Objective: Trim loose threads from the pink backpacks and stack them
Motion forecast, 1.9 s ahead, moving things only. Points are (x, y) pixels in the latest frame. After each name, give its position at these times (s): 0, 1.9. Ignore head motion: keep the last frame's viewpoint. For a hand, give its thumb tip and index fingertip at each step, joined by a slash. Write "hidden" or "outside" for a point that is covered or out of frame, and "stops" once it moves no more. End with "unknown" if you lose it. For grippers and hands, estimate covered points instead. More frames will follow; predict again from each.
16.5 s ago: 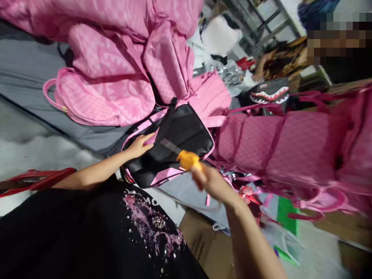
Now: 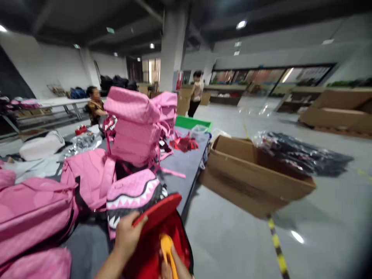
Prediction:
pink shark-mouth backpack with black back: (142, 221) (122, 189)
left hand: (145, 210)/(142, 219) (113, 182)/(107, 195)

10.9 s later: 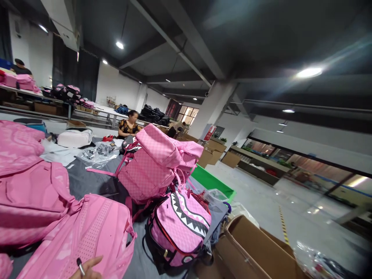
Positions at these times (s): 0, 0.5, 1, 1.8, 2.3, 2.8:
yellow-handled thread trimming tool: hidden hidden hidden (111, 216) (126, 224) (141, 231)
pink backpack with pink mesh back: hidden hidden (82, 274) outside (78, 274) (85, 260)

